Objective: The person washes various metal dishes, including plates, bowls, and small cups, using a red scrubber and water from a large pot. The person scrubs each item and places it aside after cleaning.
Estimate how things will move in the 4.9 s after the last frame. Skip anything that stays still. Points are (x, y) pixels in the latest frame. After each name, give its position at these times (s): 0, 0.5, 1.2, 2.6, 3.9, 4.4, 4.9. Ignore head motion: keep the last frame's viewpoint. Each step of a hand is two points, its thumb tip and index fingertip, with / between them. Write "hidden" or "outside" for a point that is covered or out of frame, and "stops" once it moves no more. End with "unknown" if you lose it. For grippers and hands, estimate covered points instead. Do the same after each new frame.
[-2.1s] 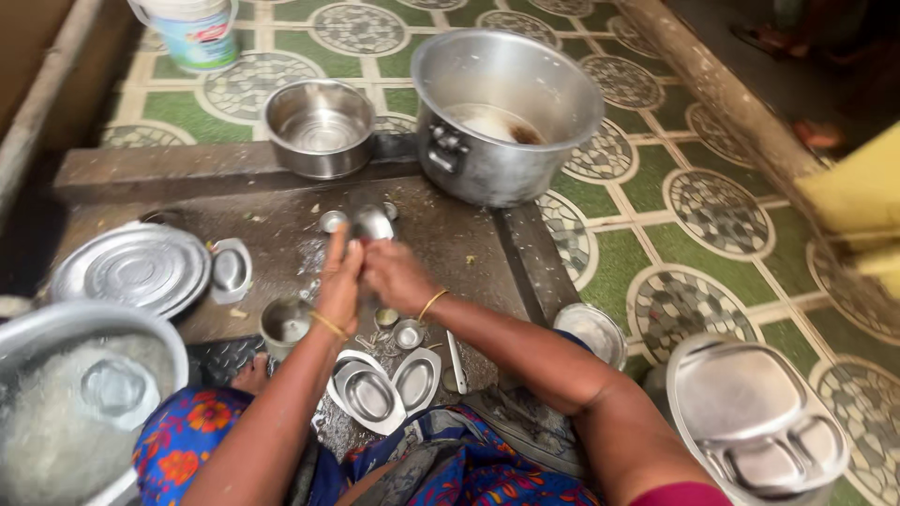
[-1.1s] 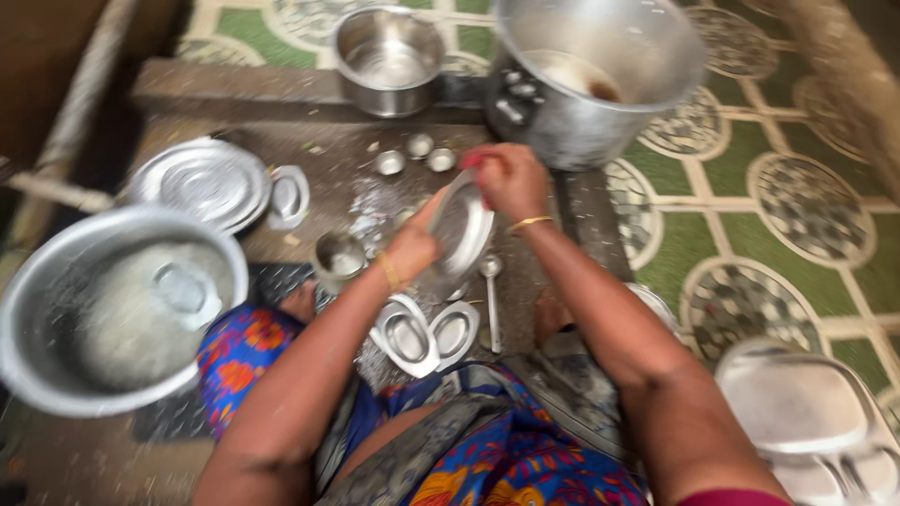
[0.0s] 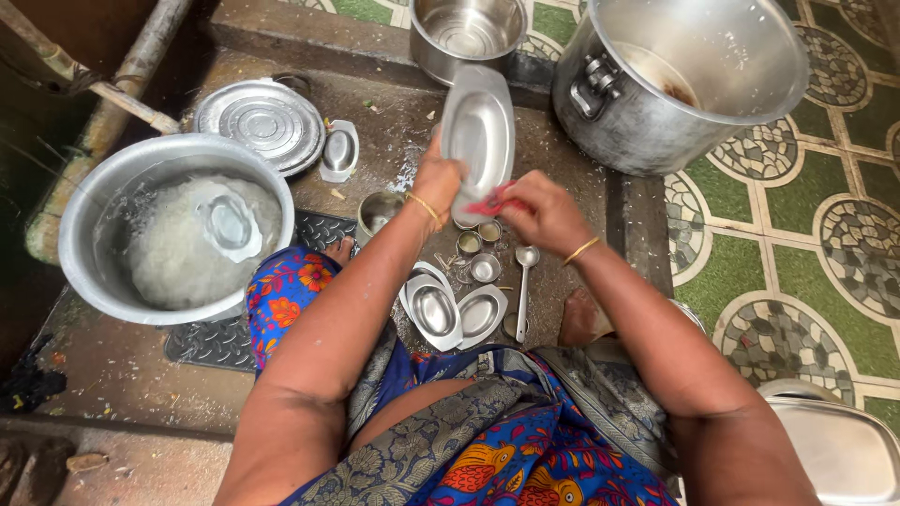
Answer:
oval steel dish: (477, 141) (504, 176) (477, 185) (471, 159) (480, 173) (488, 190) (496, 184)
red scrubber: (491, 202) (505, 167) (491, 159) (481, 193) (477, 174) (488, 145) (508, 147)
left hand: (467, 167)/(465, 117) (488, 196)/(505, 142) (451, 202)/(475, 141) (453, 183)/(462, 123) (471, 151)/(482, 126) (472, 167)/(480, 151) (495, 179)/(497, 131)
right hand: (503, 211)/(500, 199) (491, 196)/(494, 173) (490, 183)/(489, 156) (477, 171)/(478, 175) (475, 183)/(474, 165) (486, 166)/(497, 149) (495, 163)/(513, 131)

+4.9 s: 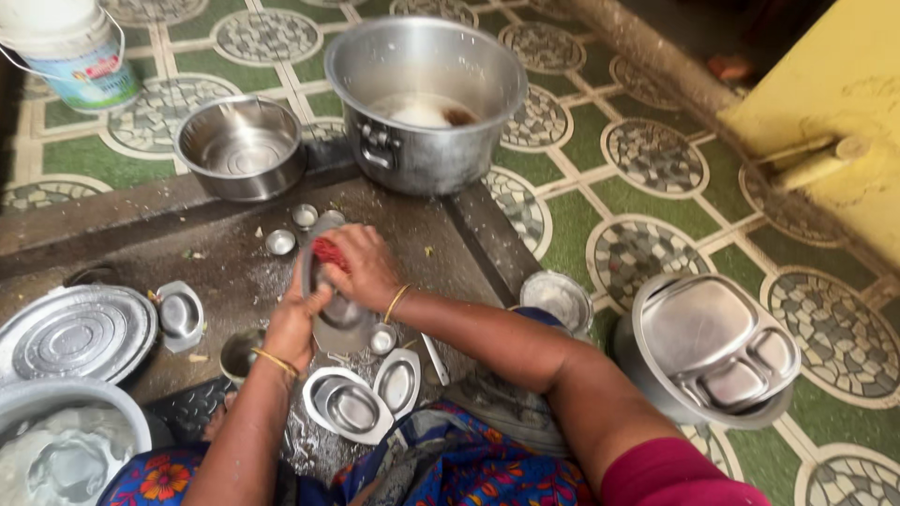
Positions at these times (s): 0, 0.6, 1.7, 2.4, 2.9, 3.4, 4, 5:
oval steel dish: (337, 288) (335, 301) (341, 304) (307, 293) (323, 309) (335, 304) (309, 263) (332, 255)
red scrubber: (329, 253) (324, 280) (329, 286) (298, 314) hidden hidden (388, 219) (313, 268)
left hand: (331, 286)/(314, 243) (309, 281)/(320, 254) (314, 283)/(323, 263) (270, 279)/(287, 270) (317, 294)/(318, 289) (312, 306)/(317, 308) (281, 291)/(280, 285) (324, 304)/(321, 289)
right hand: (325, 271)/(325, 238) (320, 289)/(319, 275) (327, 298)/(324, 274) (333, 369)/(291, 318) (337, 340)/(314, 326) (358, 322)/(337, 307) (385, 208)/(375, 213) (308, 296)/(300, 287)

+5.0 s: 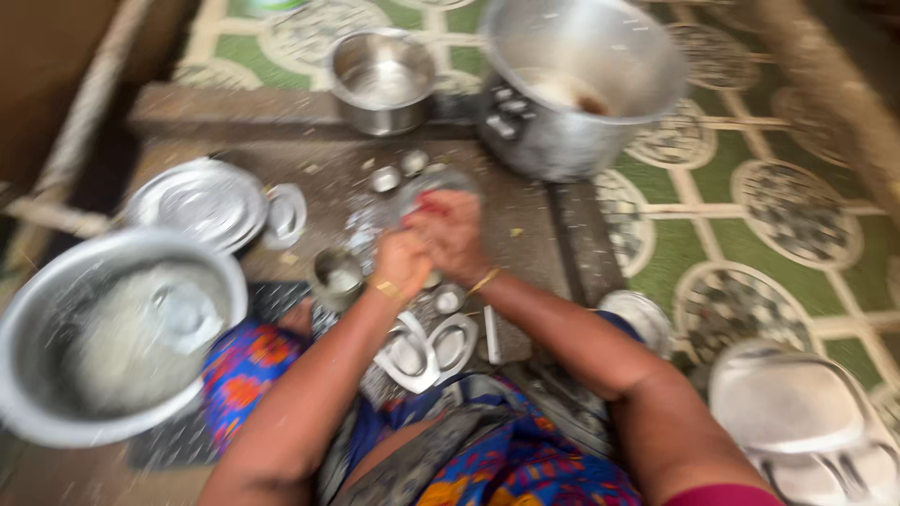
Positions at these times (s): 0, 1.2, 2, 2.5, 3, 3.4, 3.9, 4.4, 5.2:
oval steel dish: (440, 201) (418, 242) (454, 227) (462, 224) (457, 200) (431, 266) (412, 242) (419, 243) (394, 340)
red scrubber: (430, 207) (479, 210) (505, 171) (463, 201) (444, 254) (457, 237) (476, 218) (431, 279) hidden
left hand: (419, 245)/(421, 230) (390, 251)/(397, 234) (428, 249)/(429, 204) (442, 251)/(443, 201) (433, 228)/(427, 182) (415, 260)/(446, 218) (398, 251)/(412, 205) (416, 265)/(404, 216) (413, 289)/(427, 267)
right hand: (418, 231)/(414, 221) (473, 231)/(462, 208) (486, 188)/(493, 168) (461, 213)/(463, 202) (444, 259)/(437, 246) (450, 241)/(446, 208) (474, 202)/(470, 207) (422, 276)/(422, 277) (462, 325)/(463, 326)

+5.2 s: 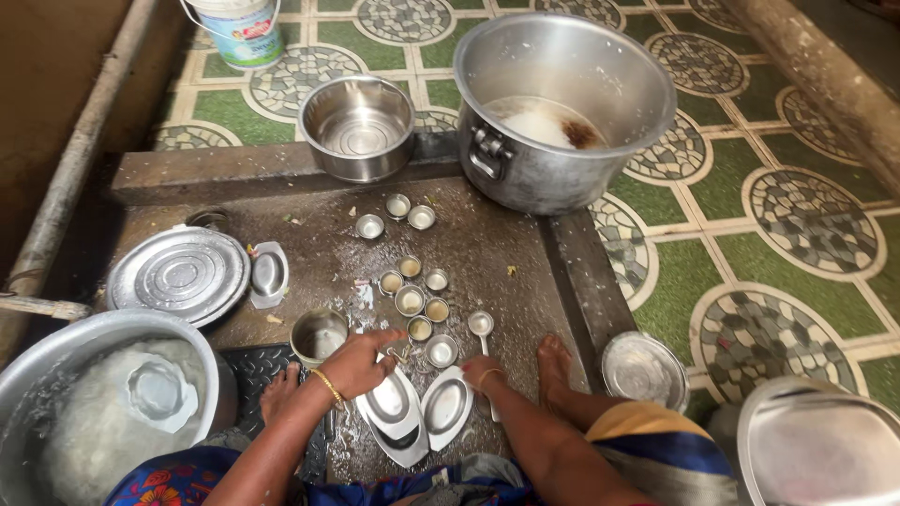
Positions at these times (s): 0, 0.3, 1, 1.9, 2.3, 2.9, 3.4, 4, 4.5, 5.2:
red scrubber: hidden hidden hidden (487, 368) (450, 291) (373, 328) (381, 337) (371, 321) (363, 327) (375, 342)
small steel ladle: (485, 351) (485, 351) (503, 324) (403, 403) (359, 346) hidden hidden (431, 357) (405, 351) (363, 340)
left hand: (392, 359)/(406, 332) (393, 357)/(409, 332) (385, 334)/(396, 314) (365, 290)/(389, 261) (373, 286)/(376, 277) (372, 282)/(386, 284) (383, 300)/(386, 299) (355, 307)/(359, 285) (346, 309)/(350, 287) (368, 314)/(375, 302)
right hand: (459, 374)/(461, 373) (481, 384)/(500, 378) (488, 352)/(495, 354) (475, 384)/(466, 379) (458, 278)/(452, 268) (373, 354)/(369, 302) (372, 355)/(369, 317) (624, 223)/(752, 201) (367, 353)/(368, 317) (360, 367)/(357, 333)

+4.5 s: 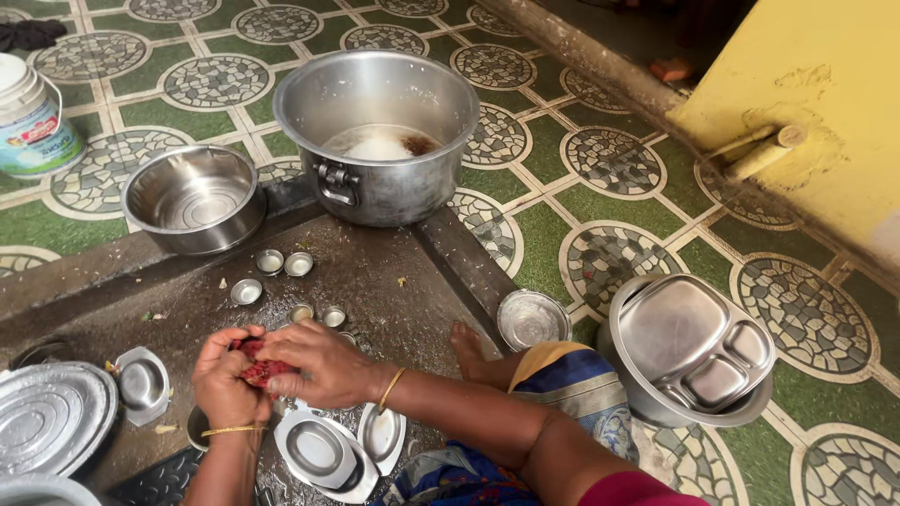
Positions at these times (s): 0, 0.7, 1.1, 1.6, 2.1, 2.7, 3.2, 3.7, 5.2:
red scrubber: (263, 365) (281, 376) (284, 392) (302, 371) (301, 332) (293, 335) (282, 360) (347, 371) (338, 380)
small steel ladle: (305, 363) (257, 364) (267, 390) (287, 375) hidden hidden (262, 351) (267, 364) (306, 361)
left hand: (242, 357)/(239, 334) (267, 353)/(271, 340) (271, 359)/(287, 345) (279, 342)/(288, 343) (275, 331)/(293, 333) (262, 338)/(275, 342) (220, 330)/(231, 334) (187, 342)/(190, 345) (252, 326)/(258, 327)
right hand: (270, 384)/(261, 351) (272, 406)/(260, 375) (274, 416)/(265, 388) (292, 398)/(291, 376) (300, 336)/(294, 318) (290, 328)/(285, 310) (271, 364)/(271, 362) (336, 372)/(335, 370) (319, 376)/(318, 383)

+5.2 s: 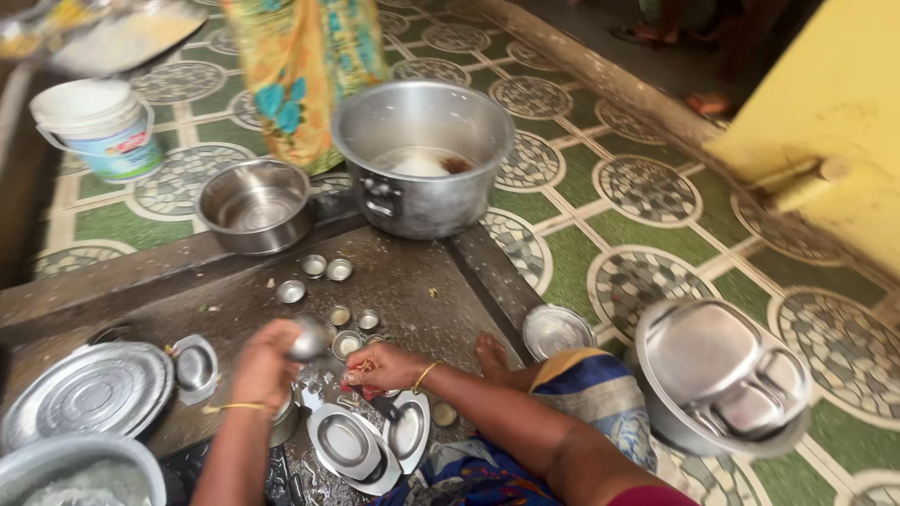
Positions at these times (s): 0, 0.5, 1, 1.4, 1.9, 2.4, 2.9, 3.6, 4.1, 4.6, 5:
red scrubber: (366, 382) (401, 372) (458, 363) hidden hidden hidden hidden hidden (290, 347) (338, 349) (348, 328)
small steel ladle: (337, 363) (319, 339) (383, 362) (381, 423) stops
small steel cup: (347, 344) (347, 344) (347, 344) (347, 344) (347, 344) (354, 339) (328, 342) (248, 349) (250, 371) (274, 381) (284, 370)
left hand: (292, 326)/(297, 328) (253, 308)/(255, 311) (251, 325)/(246, 312) (221, 350)/(226, 341) (223, 376)/(229, 370) (253, 402)/(261, 397) (262, 372)/(270, 371) (283, 309)/(293, 293) (281, 309)/(314, 304) (318, 323)/(328, 310) (314, 309)/(337, 319)
right hand: (349, 377)/(348, 385) (382, 362)/(382, 368) (438, 354)/(446, 359) (469, 392)/(479, 395) (404, 375)/(401, 374) (368, 365)/(369, 368) (392, 348)/(392, 352) (317, 350)/(315, 340) (300, 356)/(285, 338) (327, 332)/(316, 332) (330, 353)/(328, 331)

